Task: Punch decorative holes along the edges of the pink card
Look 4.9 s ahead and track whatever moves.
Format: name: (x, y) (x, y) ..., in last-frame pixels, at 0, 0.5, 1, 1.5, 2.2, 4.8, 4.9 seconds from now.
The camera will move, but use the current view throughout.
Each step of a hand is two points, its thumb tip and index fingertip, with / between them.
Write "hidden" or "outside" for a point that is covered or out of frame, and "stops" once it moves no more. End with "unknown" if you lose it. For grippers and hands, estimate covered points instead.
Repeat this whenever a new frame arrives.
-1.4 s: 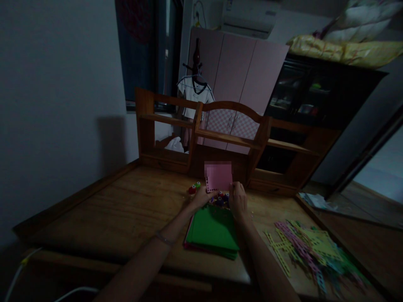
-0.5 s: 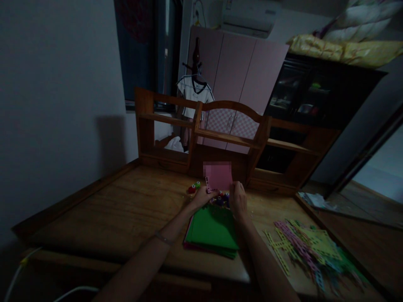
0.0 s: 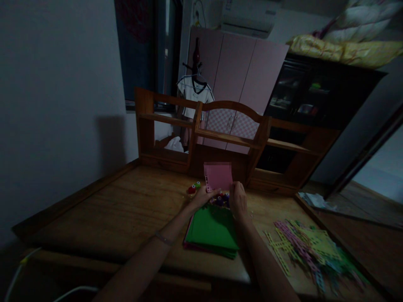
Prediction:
right hand: (233, 186)/(231, 188) (233, 186)/(230, 188) (233, 186)/(230, 188) (233, 186)/(230, 188) (233, 186)/(230, 188) (224, 191)/(224, 185) (224, 191)/(224, 185)

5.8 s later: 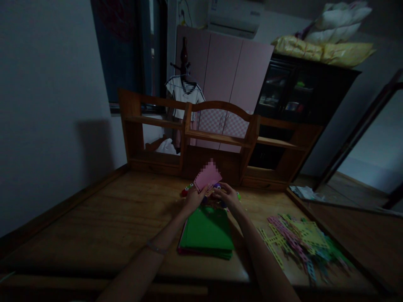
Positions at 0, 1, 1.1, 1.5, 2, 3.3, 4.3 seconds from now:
pink card: (208, 176) (212, 181) stops
purple craft hole punch: (217, 186) (216, 192) (216, 192) (217, 193) stops
right hand: (218, 189)/(217, 185) (218, 189)/(219, 195) (218, 188)/(218, 194) (218, 189)/(217, 192) stops

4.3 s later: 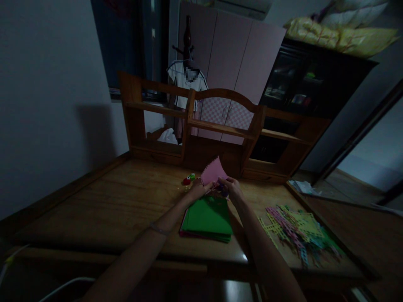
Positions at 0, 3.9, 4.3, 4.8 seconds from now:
pink card: (213, 172) (205, 166) (204, 167) (207, 169)
purple craft hole punch: (220, 184) (223, 176) (222, 179) (222, 180)

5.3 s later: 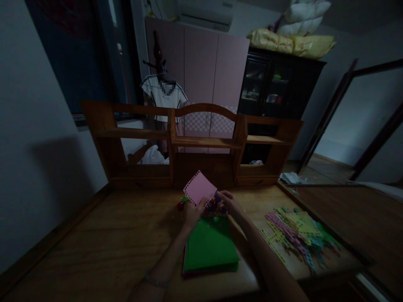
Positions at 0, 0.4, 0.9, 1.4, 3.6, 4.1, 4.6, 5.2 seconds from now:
pink card: (200, 189) (203, 190) (205, 190) (206, 190) (208, 190) (201, 190) (205, 189) (206, 189)
left hand: (205, 199)/(204, 199) (209, 200)/(207, 198) (209, 201)/(208, 198) (209, 200)/(209, 198) (216, 206)/(215, 209) (209, 200)/(209, 196) (207, 199)/(208, 199) (207, 199)/(209, 199)

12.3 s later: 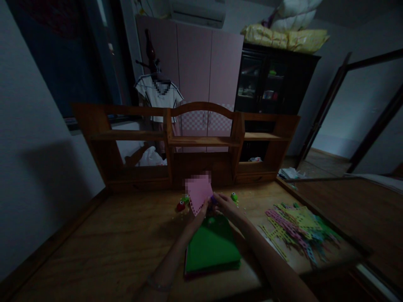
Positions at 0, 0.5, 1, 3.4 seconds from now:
pink card: (199, 192) (199, 192) (200, 192) (185, 189)
purple craft hole punch: (213, 200) (213, 200) (213, 200) (207, 222)
left hand: (210, 198)/(210, 198) (211, 197)/(210, 196) (210, 198)/(209, 196) (197, 195)/(200, 200)
right hand: (215, 195)/(212, 199) (215, 196)/(212, 199) (215, 195)/(212, 199) (206, 230)/(205, 225)

